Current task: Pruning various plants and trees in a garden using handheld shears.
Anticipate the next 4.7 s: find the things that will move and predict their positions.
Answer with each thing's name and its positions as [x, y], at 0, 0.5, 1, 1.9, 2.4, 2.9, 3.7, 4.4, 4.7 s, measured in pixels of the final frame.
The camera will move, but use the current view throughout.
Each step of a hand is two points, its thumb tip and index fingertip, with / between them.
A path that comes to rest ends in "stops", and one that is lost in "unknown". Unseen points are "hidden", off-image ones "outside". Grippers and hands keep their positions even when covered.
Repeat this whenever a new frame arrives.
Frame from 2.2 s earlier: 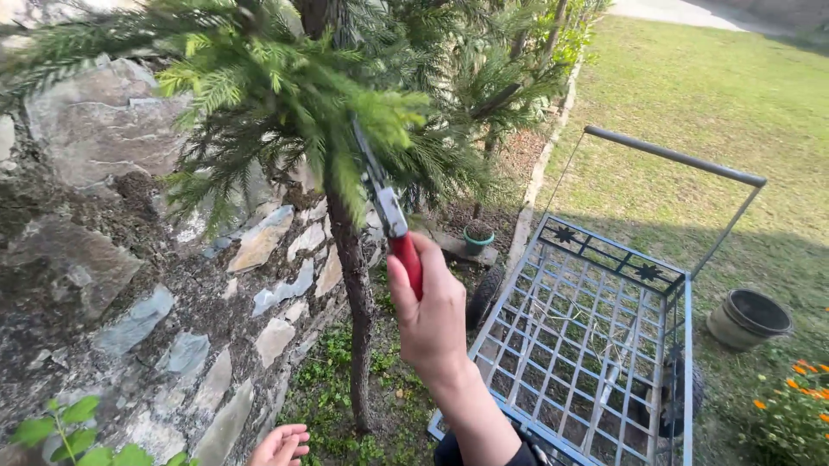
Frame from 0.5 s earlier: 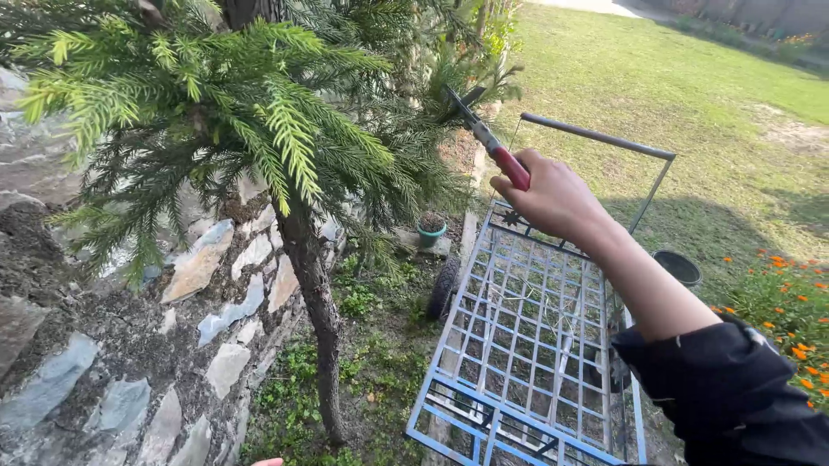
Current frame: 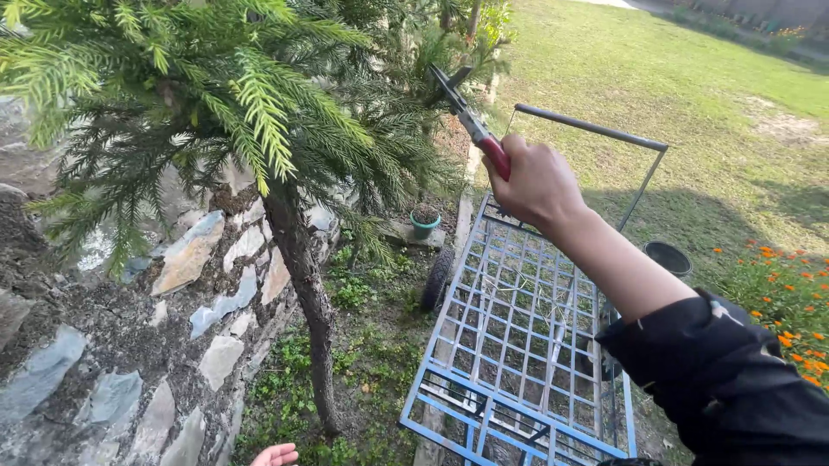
red-handled pruning shears: [479, 133] [472, 143] [466, 147] [467, 144] [490, 230] [508, 309] [405, 403] [377, 382] [384, 359]
right hand: [483, 161]/[505, 168] [471, 160]/[500, 172] [472, 172]/[489, 176] [508, 143]/[487, 182] [523, 236]/[504, 246] [548, 322]/[536, 303] [425, 392]/[441, 381] [383, 411]/[400, 384] [386, 388]/[379, 392]

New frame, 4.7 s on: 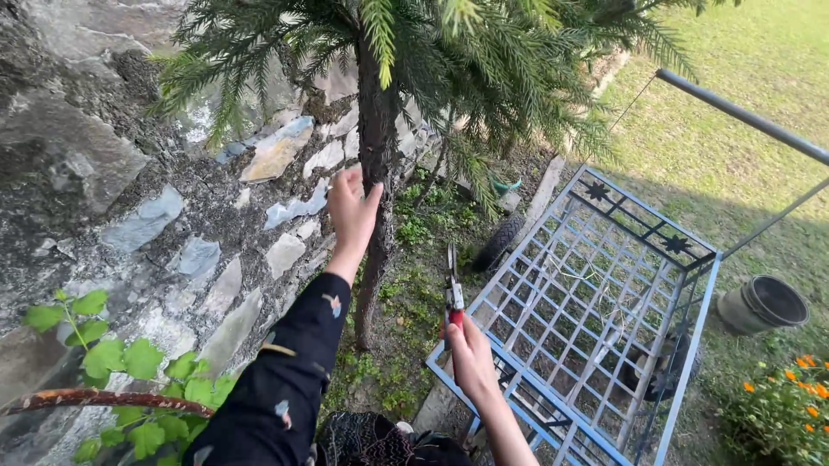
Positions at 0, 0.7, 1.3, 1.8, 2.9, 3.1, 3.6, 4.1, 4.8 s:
red-handled pruning shears: [455, 299] [432, 308] [433, 200] [447, 175] [446, 178] [467, 191] [461, 218] [443, 225] [416, 210]
left hand: [383, 182]/[361, 172] [366, 176]/[363, 176] [323, 275]/[314, 258] [301, 322]/[302, 311] [292, 326]/[293, 313] [288, 328]/[290, 314] [310, 326]/[311, 313] [296, 354]/[299, 340] [265, 378]/[271, 364]
right hand: [453, 328]/[442, 329] [436, 329]/[426, 336] [434, 223]/[444, 218] [471, 195]/[490, 194] [451, 199]/[465, 190] [473, 210]/[488, 196] [467, 244]/[485, 216] [447, 235]/[443, 243] [420, 223]/[424, 231]

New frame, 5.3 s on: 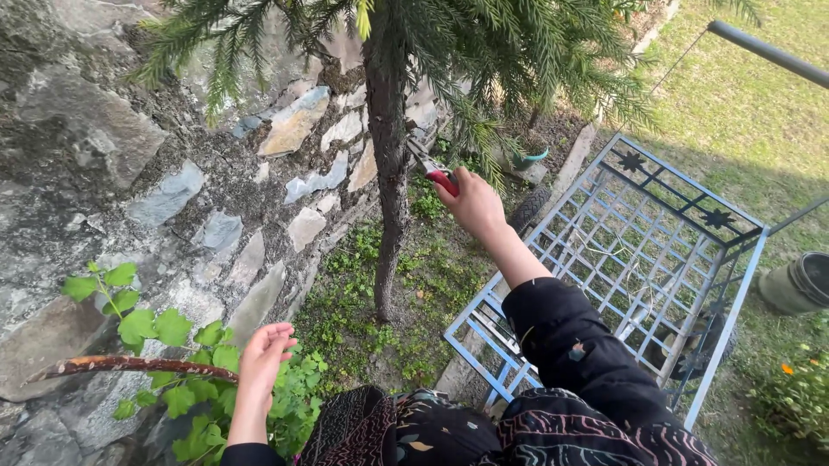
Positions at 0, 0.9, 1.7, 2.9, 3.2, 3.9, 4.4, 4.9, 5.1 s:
red-handled pruning shears: [433, 171] [417, 296] [279, 326] [366, 377] [382, 372] [410, 369] [405, 372] [405, 375] [409, 378]
left hand: [285, 338]/[290, 325] [253, 355]/[218, 344] [202, 403]/[168, 388] [304, 436]/[281, 465] [265, 461]/[263, 464] [309, 462]/[305, 463] outside [244, 444]/[218, 464] [222, 464]/outside
right hand: [438, 183]/[457, 186] [417, 305]/[441, 297] [293, 343]/[296, 304] [383, 390]/[380, 354] [396, 387]/[397, 351] [420, 383]/[427, 351] [413, 388]/[423, 355] [413, 394]/[425, 362] [416, 395]/[431, 365]

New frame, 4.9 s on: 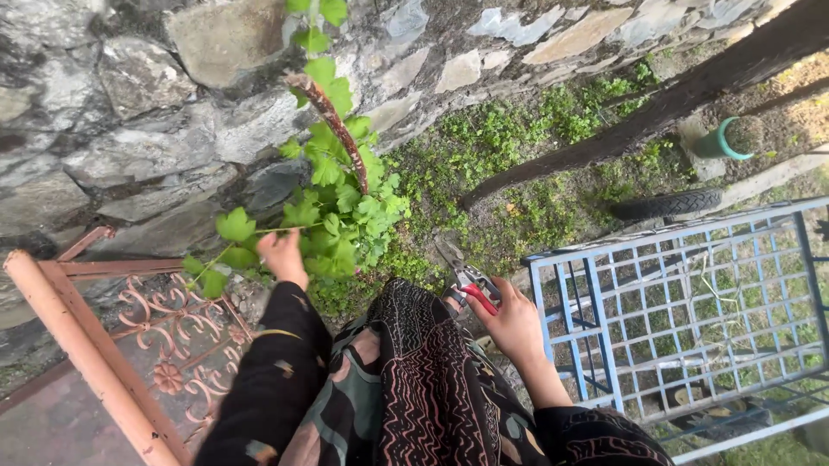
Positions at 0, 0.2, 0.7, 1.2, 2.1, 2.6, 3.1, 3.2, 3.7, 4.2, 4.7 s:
red-handled pruning shears: [470, 281] [471, 286] [496, 296] [577, 372] outside outside outside outside outside outside outside
left hand: [302, 228]/[274, 227] [274, 228]/[243, 219] [328, 224]/[322, 211] [428, 206]/[428, 185] [640, 352]/[650, 341] [656, 458]/[663, 453] outside outside outside outside outside
right hand: [468, 302]/[493, 283] [470, 305]/[496, 290] [488, 315]/[512, 312] [566, 382]/[589, 394] outside outside outside outside outside outside outside

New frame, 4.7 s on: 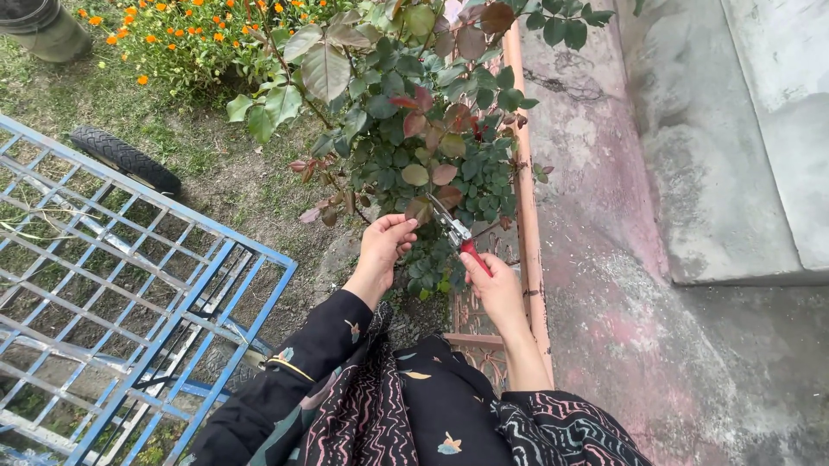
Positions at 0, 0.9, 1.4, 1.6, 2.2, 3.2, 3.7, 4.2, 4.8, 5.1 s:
red-handled pruning shears: [461, 238] [395, 235] [263, 241] [197, 231] [121, 204] [67, 107] [77, 80] [89, 52] outside outside
left hand: [412, 223]/[407, 221] [273, 233]/[253, 217] [140, 333]/[114, 321] [99, 358]/[60, 354] [60, 406]/[24, 406] unknown
right hand: [464, 257]/[464, 275] [399, 255]/[412, 245] [269, 254]/[283, 248] [203, 241]/[221, 249] [115, 244]/[146, 232] [72, 118]/[89, 135] unknown

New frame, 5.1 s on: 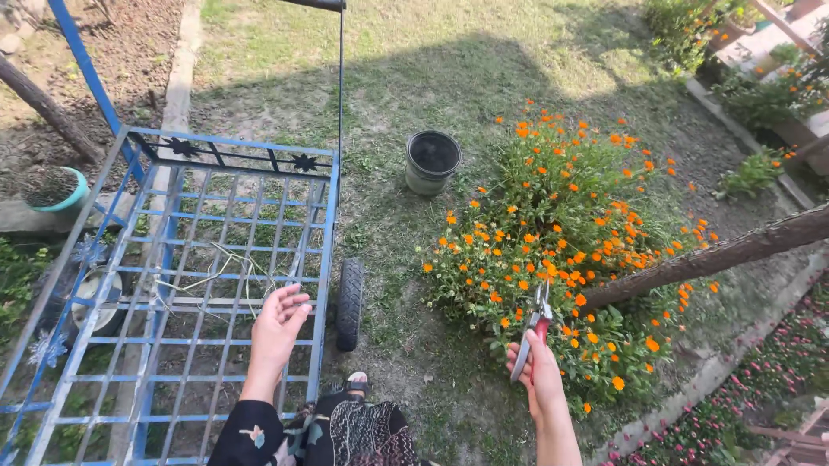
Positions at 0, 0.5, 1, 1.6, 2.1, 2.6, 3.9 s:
red-handled pruning shears: [539, 321] [539, 300] [541, 210] [482, 131] [401, 60] [329, 13] [105, 5]
left hand: [305, 310]/[298, 287] [371, 237]/[370, 217] [383, 184]/[377, 168] [353, 98]/[344, 85] [320, 74]/[308, 62] [328, 114]/[317, 111] [108, 23]/[90, 18]
right hand: [535, 334]/[521, 336] [533, 319]/[520, 318] [539, 215]/[529, 222] [480, 141]/[476, 150] [403, 69]/[400, 77] [334, 14]/[336, 25] outside/[124, 17]

